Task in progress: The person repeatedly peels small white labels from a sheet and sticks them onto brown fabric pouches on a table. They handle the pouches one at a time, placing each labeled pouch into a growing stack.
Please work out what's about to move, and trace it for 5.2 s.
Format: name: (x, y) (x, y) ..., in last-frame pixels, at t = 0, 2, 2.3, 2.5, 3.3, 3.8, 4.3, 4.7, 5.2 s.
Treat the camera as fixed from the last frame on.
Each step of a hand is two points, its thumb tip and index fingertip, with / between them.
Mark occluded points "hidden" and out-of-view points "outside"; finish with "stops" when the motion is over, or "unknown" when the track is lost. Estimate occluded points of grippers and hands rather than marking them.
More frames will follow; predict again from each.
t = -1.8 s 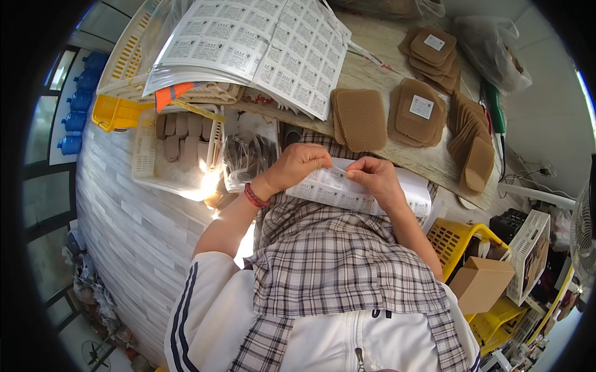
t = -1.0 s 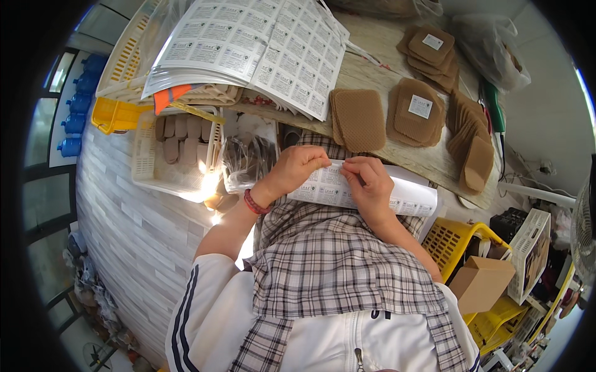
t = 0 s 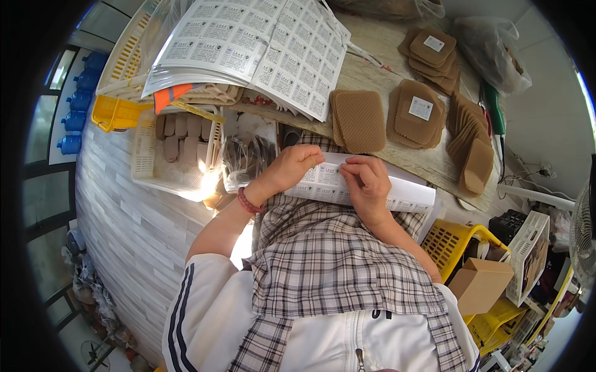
small white label: (329, 174) (364, 119) (364, 118) (362, 116) (362, 118) (362, 117) (414, 108) stops
brown fabric pouch: (360, 121) (360, 121) (360, 121) (360, 121) (360, 121) (361, 123) (414, 113) stops
left hand: (322, 159)/(314, 165) (348, 157)/(339, 150) (348, 156)/(339, 149) (347, 158)/(340, 151) (347, 155)/(338, 150) (346, 155)/(337, 150) (342, 151)/(333, 148) (313, 170)/(314, 165) (317, 173)/(318, 173)
right hand: (344, 171)/(347, 168) (374, 110)/(372, 108) (373, 110)/(372, 108) (373, 110)/(372, 109) (375, 111)/(375, 95) (375, 105)/(377, 104) (427, 105)/(434, 93) (341, 164)/(341, 155) (331, 176)/(331, 171)

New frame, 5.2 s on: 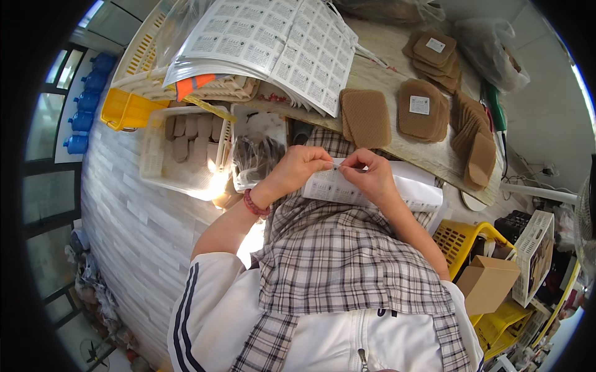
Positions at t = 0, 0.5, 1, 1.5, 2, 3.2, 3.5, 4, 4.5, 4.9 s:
small white label: (322, 174) (322, 173) (322, 171) (323, 171) (335, 187) (369, 117) stops
left hand: (330, 166)/(330, 166) (327, 166)/(329, 170) (327, 159)/(329, 165) (333, 158)/(332, 169) (330, 161)/(328, 158) (348, 144)/(347, 143) stops
right hand: (342, 169)/(342, 165) (340, 172)/(340, 168) (341, 168)/(340, 161) (339, 169)/(341, 165) (352, 180)/(355, 177) (379, 106)/(381, 106) (379, 105)/(381, 105) (379, 106)/(382, 104) (385, 108)/(387, 109) (381, 109)/(383, 110)

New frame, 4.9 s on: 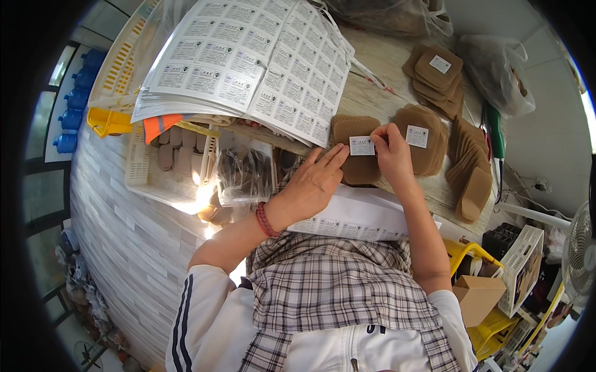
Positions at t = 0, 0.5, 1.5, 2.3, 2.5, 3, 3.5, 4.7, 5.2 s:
white label sheet strip: (355, 215) (355, 215) (355, 215) (355, 215) (355, 215) (355, 215) (360, 215) (321, 214) (327, 231)
small white label: (361, 145) (361, 144) (360, 144) (412, 127) (419, 132) (424, 125) hidden (412, 51) (412, 51)
brown fabric pouch: (359, 151) (359, 151) (359, 151) (413, 137) (419, 138) (423, 131) (411, 57) stops
stack of labeled brown pouches: (420, 142) (420, 142) (420, 142) (420, 142) (420, 142) (427, 131) (439, 70) stops
left hand: (333, 180)/(333, 178) (332, 178)/(331, 179) (334, 179)/(331, 178) (330, 173)/(325, 175) (332, 171)/(325, 173) (333, 175)/(329, 175) (317, 190)/(315, 188) (232, 225)/(225, 207) (243, 232)/(246, 215)
right hand: (374, 136)/(376, 136) (373, 134)/(376, 134) (375, 135)/(380, 123) (432, 126)/(440, 115) (431, 127)/(449, 118) (422, 119)/(456, 110) (432, 105)/(450, 92) (390, 227)/(395, 211) (397, 247)/(405, 231)

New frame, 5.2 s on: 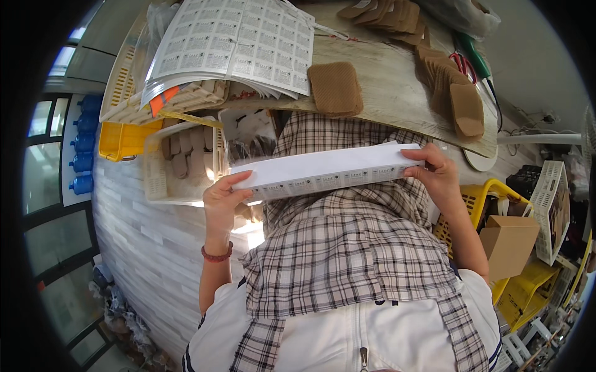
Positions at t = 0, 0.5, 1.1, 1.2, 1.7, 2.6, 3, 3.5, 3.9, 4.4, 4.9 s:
white label sheet strip: (326, 172) (319, 172) (310, 167) (312, 161) (319, 164) (321, 163) (319, 165) (320, 145) (320, 146) (316, 148) (311, 145)
bunch of plain brown pouches: (459, 102) (459, 102) (459, 102) (459, 102) (458, 104) (413, 96) (374, 93) (370, 84) stops
small white label: hidden hidden (376, 156) (378, 154) (385, 160) (391, 159) (388, 155) (392, 127) (386, 129) (378, 129) (376, 125)
brown fabric pouch: (467, 111) (467, 111) (467, 111) (467, 111) (465, 114) (414, 105) (373, 96) (371, 88) stops
small white label: hidden hidden (350, 159) (351, 156) (360, 161) (364, 160) (362, 157) (366, 131) (360, 131) (355, 132) (354, 132)
left hand: (248, 190)/(248, 173) (241, 174)/(241, 167) (333, 155)/(330, 154) (337, 151)/(334, 150) (343, 157)/(339, 156) (349, 156)/(346, 152) (347, 155)/(343, 151) (350, 128)/(351, 124) (344, 127)/(348, 122) (353, 125)/(355, 121) (354, 120)/(355, 118)
right hand: (402, 175)/(403, 154) (391, 163)/(398, 159) (322, 89)/(333, 59) (323, 90)/(335, 59) (465, 110)/(492, 106) (423, 99)/(423, 87) (376, 96)/(400, 80) (401, 105)/(400, 94) (397, 127)/(397, 116) (392, 128)/(390, 118) (392, 132)/(390, 128)

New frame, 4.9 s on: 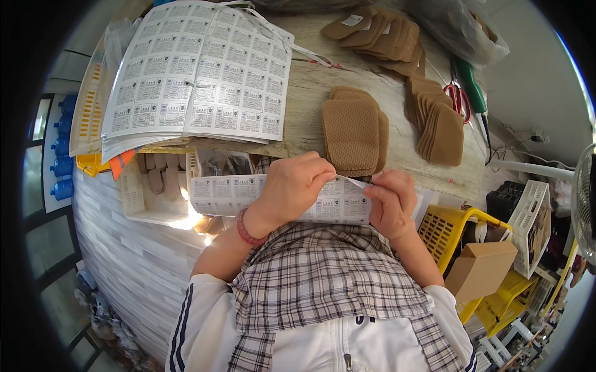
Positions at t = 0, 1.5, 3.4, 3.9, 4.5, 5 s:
white label sheet strip: (283, 198) (291, 189) (289, 196) (292, 201) (288, 205) (286, 205)
small white label: (354, 183) (359, 132) (384, 129) (424, 133) stops
brown fabric pouch: (351, 136) (351, 136) (381, 133) (423, 137) stops
small white label: (329, 189) (341, 188) (336, 185) (340, 185) (337, 192) (338, 193)
right hand: (370, 188)/(368, 187) (371, 119)/(372, 120) (411, 118)/(414, 117) (358, 181)/(358, 165) (356, 192)/(350, 180) (353, 189)/(353, 185)

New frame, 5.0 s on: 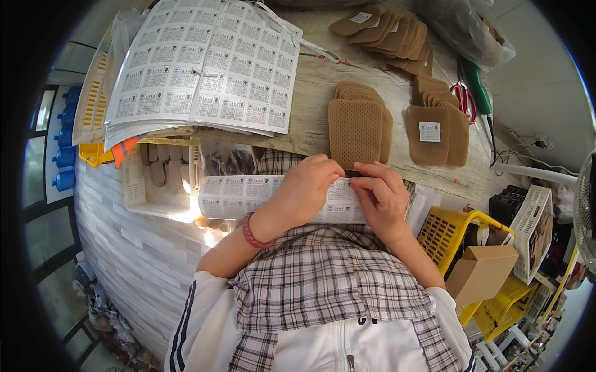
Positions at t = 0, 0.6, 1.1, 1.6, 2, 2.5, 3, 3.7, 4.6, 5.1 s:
white label sheet strip: (289, 199) (306, 188) (308, 184) (309, 182) (308, 182) (306, 183) (308, 184) (304, 204) (302, 187) (313, 188)
small white label: (342, 189) (384, 162) (362, 130) (361, 129) (360, 132) (360, 131) (360, 132) hidden (445, 155) (445, 155)
brown fabric pouch: (356, 133) (356, 133) (356, 133) (356, 133) (356, 133) (356, 133) (359, 136) hidden (447, 159) (447, 159)
left hand: (334, 174)/(335, 173) (331, 174)/(333, 171) (339, 176)/(343, 171) (340, 175)/(342, 171) (340, 174)/(342, 171) (340, 174)/(341, 172) (339, 176)/(337, 176) (332, 200)/(330, 197) (324, 163)/(322, 164) (333, 161)/(328, 165)
right hand: (357, 185)/(358, 181) (394, 156)/(396, 154) (374, 122)/(375, 121) (373, 124)/(374, 122) (372, 126)/(374, 122) (373, 128)/(389, 105) (383, 127)/(389, 123) (359, 136)/(333, 104) (392, 135)/(409, 123) (374, 160)/(383, 156)

